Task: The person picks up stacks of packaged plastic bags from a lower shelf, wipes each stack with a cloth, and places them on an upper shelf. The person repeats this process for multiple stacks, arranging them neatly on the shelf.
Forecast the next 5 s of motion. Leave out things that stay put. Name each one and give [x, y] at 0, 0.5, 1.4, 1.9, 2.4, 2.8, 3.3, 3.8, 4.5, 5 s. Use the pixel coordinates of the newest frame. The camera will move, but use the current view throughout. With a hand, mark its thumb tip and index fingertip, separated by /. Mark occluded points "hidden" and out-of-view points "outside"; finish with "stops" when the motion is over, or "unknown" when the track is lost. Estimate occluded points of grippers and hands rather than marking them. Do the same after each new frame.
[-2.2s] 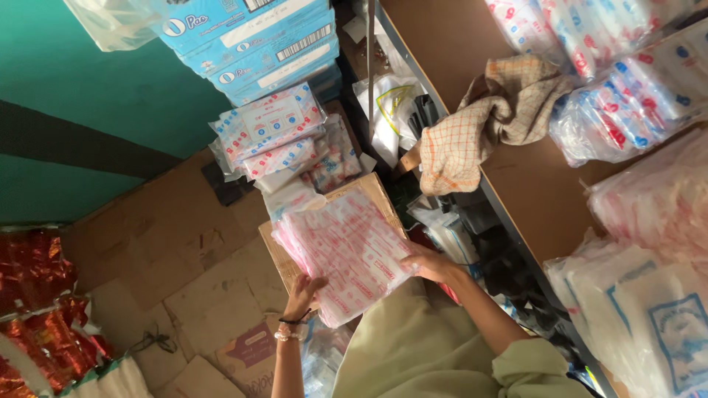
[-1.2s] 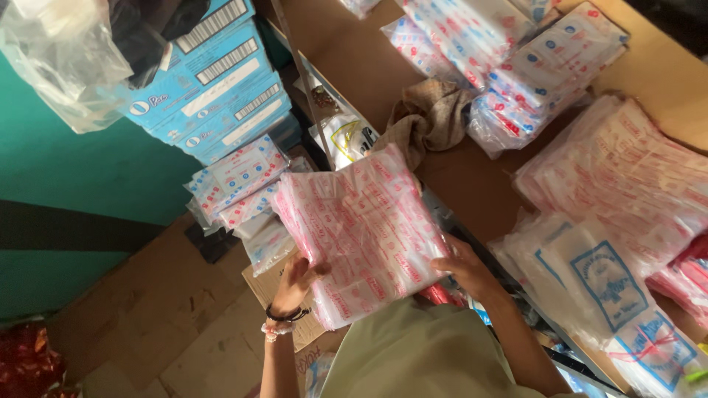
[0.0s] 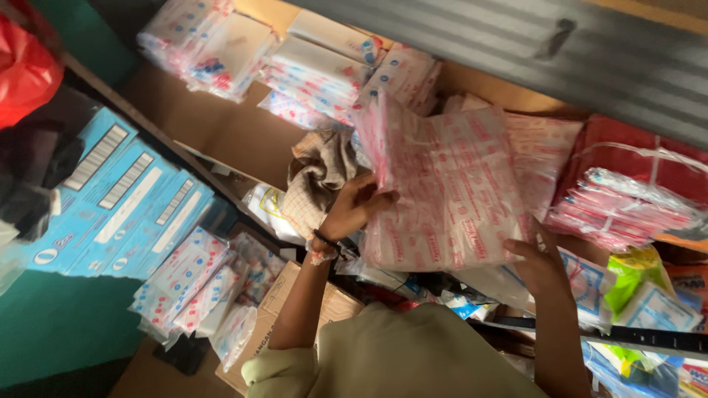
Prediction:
stack of pink-printed plastic bag packs: [445, 186] [510, 163] [521, 174] [529, 175] [555, 155] stops
white bag packs with blue label: [503, 283] [503, 283] [503, 283] [503, 283] [517, 240] [514, 245] [526, 247] [539, 252] [511, 193] [505, 198]
left hand: [390, 200]/[390, 196] [461, 139]/[452, 136] [473, 154]/[464, 137] [467, 142]/[463, 139] [456, 201]/[460, 191] [450, 232]/[448, 220] [453, 232]/[447, 210] [465, 233]/[462, 230] [432, 190]/[438, 179] [424, 195]/[431, 181]
right hand: [511, 245]/[521, 214] [541, 214]/[555, 181] [524, 205]/[534, 186] [510, 218]/[530, 195] [541, 249]/[554, 237] [522, 256]/[536, 251] [541, 259]/[552, 246] [549, 259]/[564, 242] [499, 271]/[520, 265] [502, 269]/[525, 260]

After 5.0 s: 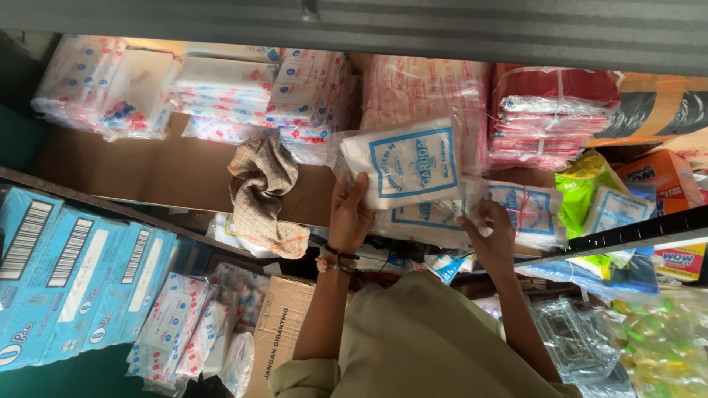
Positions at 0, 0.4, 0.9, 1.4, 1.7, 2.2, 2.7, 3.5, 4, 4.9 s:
white bag packs with blue label: [407, 164] [434, 198] [434, 196] [431, 195] [427, 202] [516, 194] [539, 197] [552, 192] [553, 166] [552, 164]
white bag packs with blue label: [426, 217] [436, 231] [436, 231] [428, 227] [423, 234] [508, 230] [528, 231] [542, 225] [549, 201] [548, 202]
left hand: [360, 178]/[363, 162] [401, 194]/[390, 188] [404, 194]/[386, 178] [403, 197]/[378, 211] [402, 204]/[390, 195] [475, 204]/[461, 202] [504, 198]/[480, 172] [520, 192]/[489, 175] [519, 164]/[507, 160] [523, 204]/[535, 161]
right hand: [461, 221]/[478, 205] [508, 206]/[534, 190] [504, 201]/[523, 193] [464, 205]/[474, 200] [465, 215]/[468, 208] [569, 212]/[574, 199] [579, 217]/[612, 209] [520, 228]/[567, 238] [530, 202]/[574, 214] [532, 225]/[532, 221]

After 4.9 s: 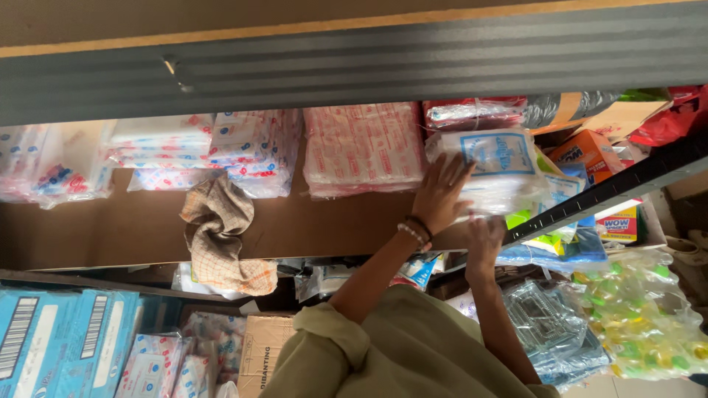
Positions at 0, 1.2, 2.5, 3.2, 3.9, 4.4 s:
white bag packs with blue label: [489, 160] [487, 143] [474, 121] [462, 119] [472, 121] [471, 119]
white bag packs with blue label: [492, 196] [487, 178] [506, 192] [506, 189] [519, 192] [496, 182]
left hand: [471, 202]/[472, 161] [456, 145]/[450, 133] [440, 133]/[434, 109] [439, 133]/[433, 119] [441, 131]/[429, 118] [440, 130]/[426, 109]
right hand: [484, 219]/[484, 215] [482, 175]/[506, 189] [516, 212]/[507, 185] [498, 219]/[518, 189] [519, 202]/[542, 181] [503, 183]/[515, 169]

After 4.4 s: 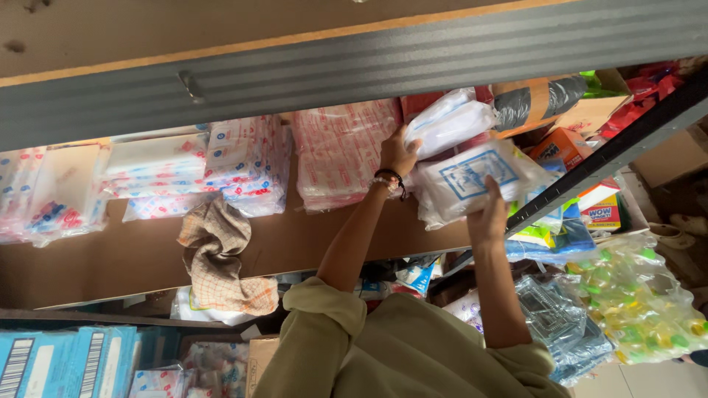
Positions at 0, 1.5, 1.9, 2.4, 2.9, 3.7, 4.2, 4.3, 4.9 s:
white bag packs with blue label: [450, 124] [473, 158] stops
beige checkered cloth: [221, 252] [221, 252] [221, 252] [225, 252] [245, 264] [379, 213] [341, 235] [325, 240] [291, 256]
left hand: [422, 137]/[407, 118] [455, 210]/[470, 171] [402, 196]/[383, 162] [241, 238]/[225, 229] [283, 243]/[287, 250] [388, 229]/[378, 207] [351, 238]/[338, 205] [331, 238]/[316, 212] [298, 269]/[275, 256]
right hand: [486, 180]/[496, 166] [497, 189]/[497, 198] [442, 203]/[486, 188] [318, 252]/[303, 239] [297, 268]/[275, 230] [384, 228]/[387, 202] [346, 233]/[338, 206] [327, 238]/[314, 214] [295, 265]/[278, 258]

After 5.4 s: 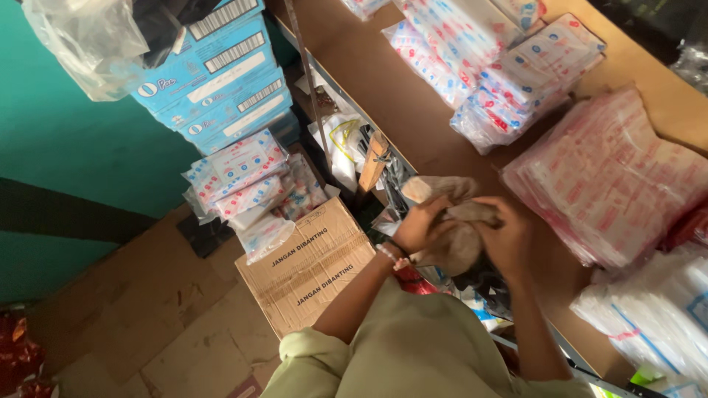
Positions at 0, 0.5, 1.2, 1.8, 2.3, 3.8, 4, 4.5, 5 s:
beige checkered cloth: [449, 221] [482, 212] [518, 237] [518, 237] [518, 237] [518, 237] [518, 237] [518, 237] [504, 237]
narrow bag pack with red and blue dots: [248, 196] [248, 196] [248, 196] [248, 196] [250, 200] [290, 212] [303, 207] [367, 197] [415, 178]
left hand: [455, 224]/[453, 205] [444, 232]/[443, 225] [308, 224]/[308, 221] [246, 213]/[244, 216] [227, 199]/[221, 210] [248, 236]/[239, 225] [271, 237]/[255, 215] [334, 232]/[323, 197] [387, 209]/[377, 171]
right hand: [470, 219]/[477, 200] [485, 230]/[489, 216] [318, 229]/[315, 221] [274, 212]/[274, 205] [268, 192]/[277, 184] [334, 184]/[335, 183] [353, 179]/[347, 175] [408, 185]/[421, 170] [450, 185]/[466, 179]

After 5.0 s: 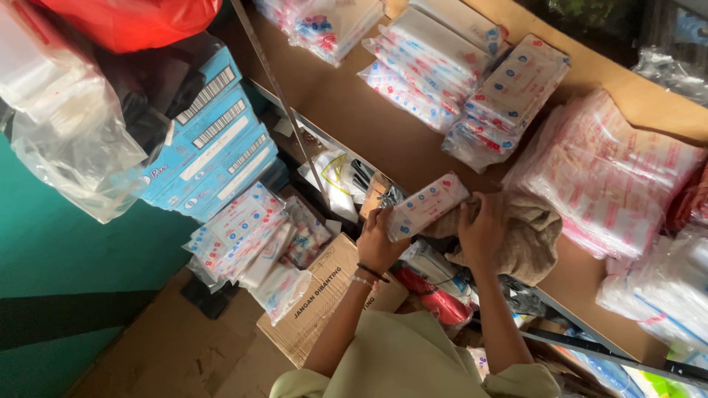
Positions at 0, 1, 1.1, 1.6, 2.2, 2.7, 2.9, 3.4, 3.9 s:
beige checkered cloth: [514, 234] [455, 233] [453, 222] [454, 231] [461, 220] [433, 239] [417, 248] [424, 259] [438, 224]
narrow bag pack with red and blue dots: [427, 206] [457, 192] [463, 187] [462, 192] [432, 213] [452, 200] [451, 202] [449, 202] [457, 197]
left hand: [408, 240]/[390, 206] [430, 237]/[406, 206] [434, 243]/[403, 206] [429, 245]/[399, 203] [426, 242]/[411, 235] [418, 246]/[413, 233] [408, 247]/[415, 234] [417, 237]/[416, 220] [420, 234]/[411, 225]
right hand: [463, 205]/[476, 196] [416, 215]/[409, 197] [422, 204]/[417, 189] [417, 211]/[421, 197] [446, 175]/[450, 169] [402, 230]/[408, 224] [414, 249]/[412, 236] [434, 255]/[428, 238] [430, 224]/[440, 205]

